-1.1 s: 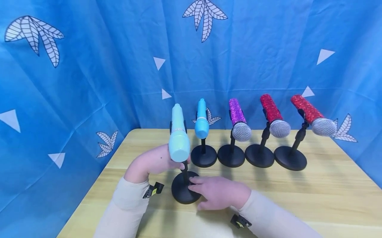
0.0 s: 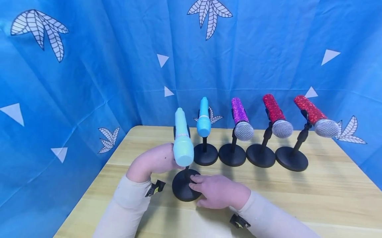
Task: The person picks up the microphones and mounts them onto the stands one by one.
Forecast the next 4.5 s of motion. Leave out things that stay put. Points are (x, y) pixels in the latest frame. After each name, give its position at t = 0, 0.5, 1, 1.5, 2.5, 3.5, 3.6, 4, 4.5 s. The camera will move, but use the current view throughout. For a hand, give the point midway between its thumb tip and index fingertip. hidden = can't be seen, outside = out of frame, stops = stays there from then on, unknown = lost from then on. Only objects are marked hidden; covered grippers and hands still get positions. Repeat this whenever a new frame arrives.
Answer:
pale mint microphone: (182, 138) (182, 139) (182, 142) (183, 147) stops

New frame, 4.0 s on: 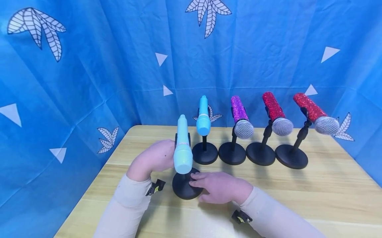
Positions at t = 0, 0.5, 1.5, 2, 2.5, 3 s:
pale mint microphone: (183, 145) (183, 145) (179, 143) (169, 129) (169, 116) (170, 114)
black round-base microphone stand: (187, 178) (187, 178) (186, 174) (176, 158) (175, 145) (176, 143)
left hand: (180, 159) (179, 159) (180, 193) (174, 172) (173, 157) (174, 155)
right hand: (192, 192) (192, 192) (192, 198) (180, 180) (179, 165) (179, 164)

